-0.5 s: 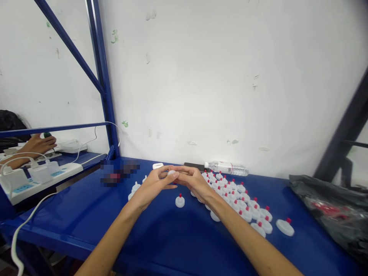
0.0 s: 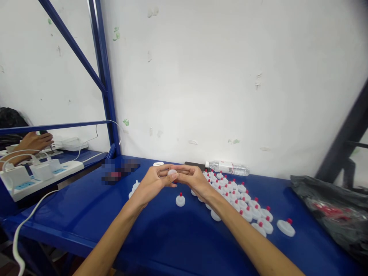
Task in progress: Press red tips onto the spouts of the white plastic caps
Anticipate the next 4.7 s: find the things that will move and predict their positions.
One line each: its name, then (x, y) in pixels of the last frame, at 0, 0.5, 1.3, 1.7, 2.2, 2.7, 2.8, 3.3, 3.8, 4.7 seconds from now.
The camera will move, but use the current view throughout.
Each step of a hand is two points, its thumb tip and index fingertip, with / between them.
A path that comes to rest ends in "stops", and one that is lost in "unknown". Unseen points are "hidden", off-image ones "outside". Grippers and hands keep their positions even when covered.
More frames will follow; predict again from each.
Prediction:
white plastic spout cap: (173, 173) (174, 175) (186, 185) stops
white plastic spout cap: hidden hidden hidden (170, 189) (170, 189) (171, 185) (171, 184) (174, 175) (177, 172) (174, 172)
left hand: (183, 173)/(183, 168) (179, 171)/(178, 167) (168, 182)/(173, 180) (168, 192)/(172, 188) (167, 193)/(173, 185) (171, 187)/(174, 174) (172, 187)/(175, 173) (176, 178)/(178, 163) (176, 168)/(174, 161) (182, 171)/(181, 168)
right hand: (174, 175)/(170, 168) (175, 171)/(172, 171) (189, 178)/(187, 181) (184, 180)/(180, 180) (184, 185)/(183, 186) (177, 176)/(175, 176) (177, 176)/(174, 176) (180, 170)/(176, 167) (181, 171)/(174, 167) (176, 174)/(172, 168)

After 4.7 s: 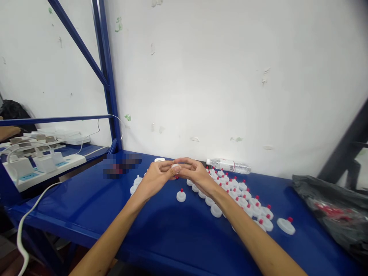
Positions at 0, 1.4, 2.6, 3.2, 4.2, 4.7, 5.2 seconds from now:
white plastic spout cap: (176, 168) hidden hidden hidden (184, 185) stops
white plastic spout cap: hidden (167, 189) (167, 188) (170, 184) (172, 173) (176, 169) (178, 169)
left hand: (184, 167)/(183, 164) (167, 193)/(167, 189) (165, 192)/(168, 189) (167, 187)/(173, 177) (175, 176)/(178, 160) (179, 172)/(182, 158) (179, 173)/(184, 161)
right hand: (178, 169)/(174, 164) (179, 181)/(179, 178) (179, 186)/(179, 186) (177, 175)/(173, 173) (177, 169)/(175, 169) (178, 168)/(173, 166) (176, 171)/(172, 169)

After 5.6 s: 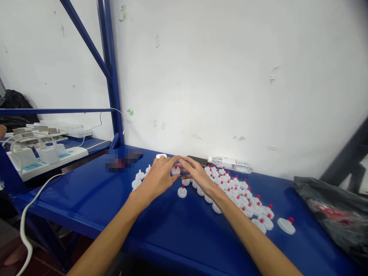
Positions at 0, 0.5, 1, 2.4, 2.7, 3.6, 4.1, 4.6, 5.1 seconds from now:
white plastic spout cap: (175, 171) (172, 186) stops
white plastic spout cap: hidden hidden hidden (155, 165) (161, 172) (165, 171) (168, 169) (175, 164) (176, 164)
left hand: (179, 172)/(183, 159) (172, 175)/(176, 163) (146, 164)/(144, 161) (158, 166)/(158, 162) (166, 174)/(164, 171) (168, 174)/(166, 171) (172, 171)/(171, 168) (174, 167)/(180, 160) (177, 168)/(179, 162)
right hand: (180, 161)/(177, 161) (188, 159)/(185, 160) (186, 162)/(184, 164) (180, 166)/(179, 170) (180, 171)/(177, 171) (174, 165)/(170, 169) (174, 163)/(172, 166) (175, 159)/(170, 156) (174, 158)/(170, 157)

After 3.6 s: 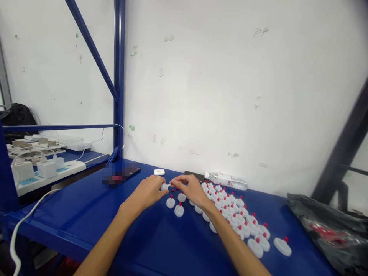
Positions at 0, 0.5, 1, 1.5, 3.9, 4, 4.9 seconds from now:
white plastic spout cap: (164, 187) (167, 185) (177, 180) (178, 180) (170, 198) stops
left hand: (167, 190)/(165, 188) (171, 188)/(170, 184) (174, 184)/(179, 177) (177, 185)/(178, 178) unknown
right hand: (173, 182)/(170, 186) (174, 179)/(171, 182) (175, 176)/(170, 173) (174, 175)/(170, 173) (176, 193)/(174, 195) (176, 190)/(173, 192) (174, 177)/(174, 174)

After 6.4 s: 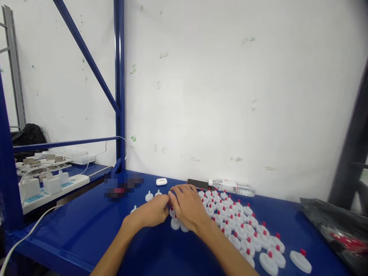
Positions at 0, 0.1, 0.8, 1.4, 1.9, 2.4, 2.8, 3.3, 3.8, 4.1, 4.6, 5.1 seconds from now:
white plastic spout cap: hidden hidden hidden hidden hidden (139, 211) (154, 208) (163, 207) stops
white plastic spout cap: hidden hidden (136, 224) (136, 224) (136, 224) (135, 224) (149, 219) (157, 211) (159, 202) (163, 196) (168, 194) (172, 188)
left hand: (165, 207)/(171, 208) (158, 197)/(165, 197) (140, 210)/(142, 204) (143, 207)/(143, 205) (142, 210)/(142, 207) (139, 220)/(140, 211) (152, 218)/(158, 205) (155, 214)/(164, 196) (159, 206)/(167, 193) (166, 200)/(170, 193) (172, 198)/(175, 181) (177, 192)/(184, 180)
right hand: (172, 192)/(170, 192) (167, 198)/(165, 194) (180, 212)/(175, 204) (189, 210)/(183, 200) (194, 208)/(192, 202) (192, 202)/(191, 195) (183, 202)/(180, 201) (180, 202)/(180, 203) (179, 198)/(179, 200) (181, 188)/(180, 190) (174, 188)/(174, 189) (178, 183)/(176, 183)

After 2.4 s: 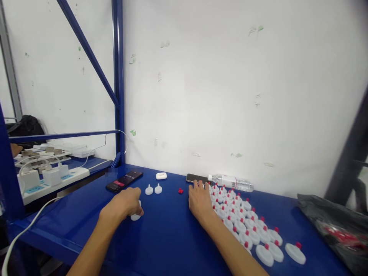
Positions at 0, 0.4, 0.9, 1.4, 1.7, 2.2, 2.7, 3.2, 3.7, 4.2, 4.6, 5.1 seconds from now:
white plastic spout cap: (140, 204) (155, 201) (163, 200) stops
white plastic spout cap: (136, 215) (149, 211) (157, 203) (159, 195) (163, 190) (168, 187) (172, 182) (173, 180) (182, 175) (176, 180) (175, 180) (222, 193)
left hand: (139, 212)/(140, 204) (152, 210)/(158, 198) (155, 206)/(164, 189) (159, 199)/(167, 186) (166, 193)/(170, 186) (172, 192)/(175, 175) (178, 186)/(184, 174) (176, 183)/(179, 172) (174, 174)/(173, 167) (181, 182)/(182, 177) (179, 180)/(177, 177) (175, 179)/(174, 179)
right hand: (191, 196)/(190, 189) (183, 196)/(180, 195) (180, 195)/(180, 196) (179, 192)/(179, 193) (181, 182)/(180, 184) (174, 181)/(174, 182) (179, 177)/(176, 177) (180, 178)/(179, 176) (183, 175)/(179, 168) (174, 184)/(171, 176) (173, 185)/(169, 176) (190, 164)/(188, 169)

